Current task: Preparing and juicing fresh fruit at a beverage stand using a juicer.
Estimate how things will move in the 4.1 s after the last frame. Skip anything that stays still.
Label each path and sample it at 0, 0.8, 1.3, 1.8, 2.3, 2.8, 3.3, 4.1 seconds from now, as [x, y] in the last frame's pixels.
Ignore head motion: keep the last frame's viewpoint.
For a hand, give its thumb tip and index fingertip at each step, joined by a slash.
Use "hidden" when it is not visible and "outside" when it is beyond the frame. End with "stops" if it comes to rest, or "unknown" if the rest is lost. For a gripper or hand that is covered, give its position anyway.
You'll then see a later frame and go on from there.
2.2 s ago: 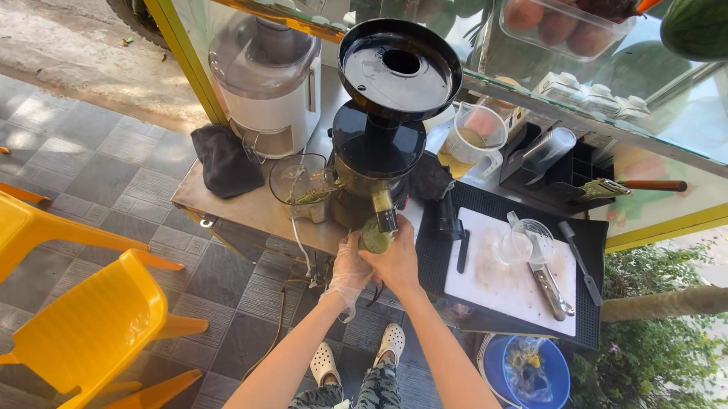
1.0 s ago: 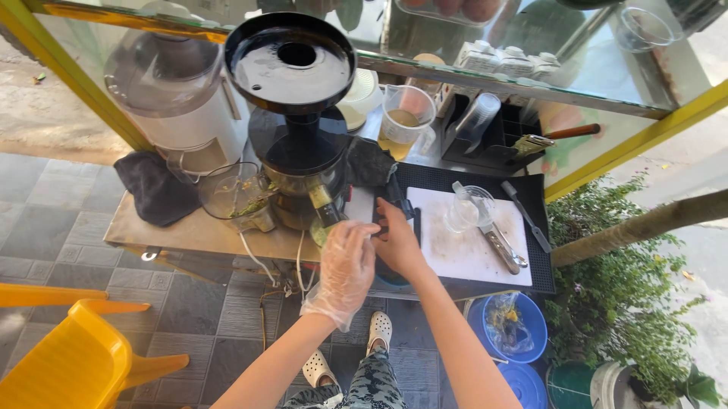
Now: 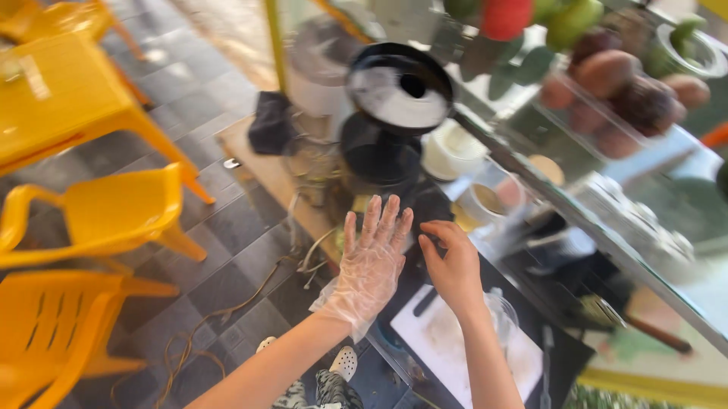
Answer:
left hand: [396, 257]/[405, 214] outside outside unknown
right hand: [422, 238]/[422, 226] outside outside unknown

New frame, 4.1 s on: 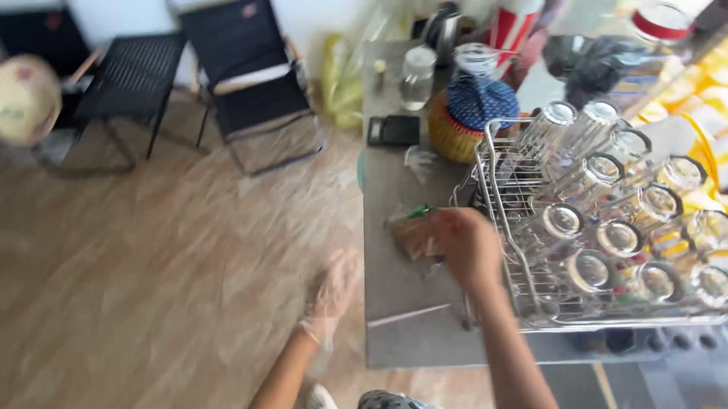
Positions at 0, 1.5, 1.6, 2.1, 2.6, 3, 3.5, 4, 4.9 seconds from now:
clear lidded water pitcher: [417, 77] [412, 24] [414, 29] [418, 4] [371, 18] [320, 183] outside hidden hidden
left hand: [358, 262]/[352, 249] [407, 51]/[410, 54] [414, 54]/[417, 55] [427, 43]/[432, 42] [414, 83]/[423, 87] [400, 270]/[412, 282] outside outside unknown
right hand: [439, 222]/[440, 212] [406, 85]/[415, 90] [404, 90]/[411, 97] [399, 74]/[400, 75] [373, 137]/[369, 139] [324, 296]/[315, 296] outside outside unknown

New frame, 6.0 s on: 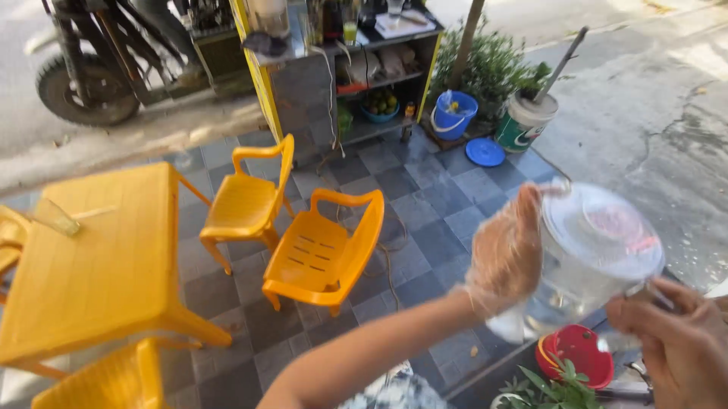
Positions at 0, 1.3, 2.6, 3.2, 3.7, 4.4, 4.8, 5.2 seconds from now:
clear lidded water pitcher: [586, 261] outside outside outside stops
left hand: [528, 191]/[556, 199] outside outside outside outside outside stops
right hand: [613, 307]/[612, 289] outside outside outside outside stops

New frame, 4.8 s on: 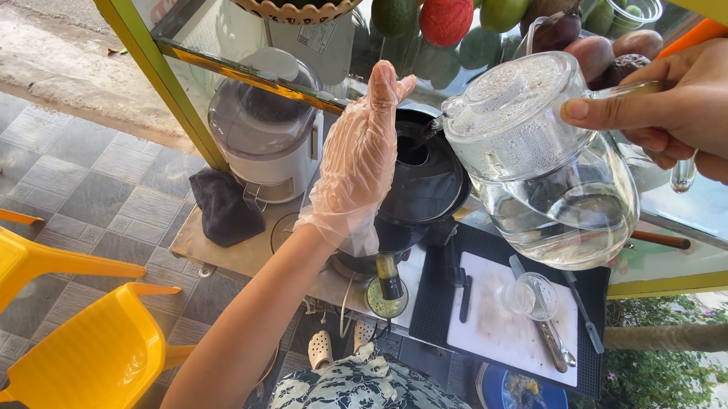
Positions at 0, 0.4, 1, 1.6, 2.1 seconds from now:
clear lidded water pitcher: [540, 161] [545, 163] [544, 164] [543, 159] [622, 203]
left hand: [377, 75]/[409, 80] [384, 76]/[412, 83] [379, 83]/[409, 84] [400, 95]/[425, 93] [597, 131]/[580, 114]
right hand: [576, 119]/[641, 148] [574, 120]/[635, 142] [571, 114]/[643, 141] [619, 131]/[629, 151] [719, 201]/[712, 236]

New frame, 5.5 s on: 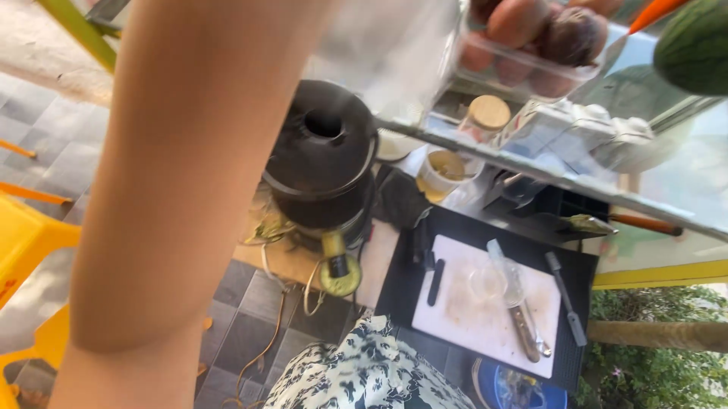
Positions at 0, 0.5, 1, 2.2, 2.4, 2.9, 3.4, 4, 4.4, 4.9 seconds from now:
left hand: [378, 83]/[372, 24] [284, 280]/[281, 256] [348, 306]/[313, 259] [345, 299]/[319, 260] [346, 299]/[319, 260] [349, 298]/[319, 260] [349, 299]/[317, 260] [348, 305]/[314, 258] [351, 300]/[314, 259] [351, 298]/[315, 260]

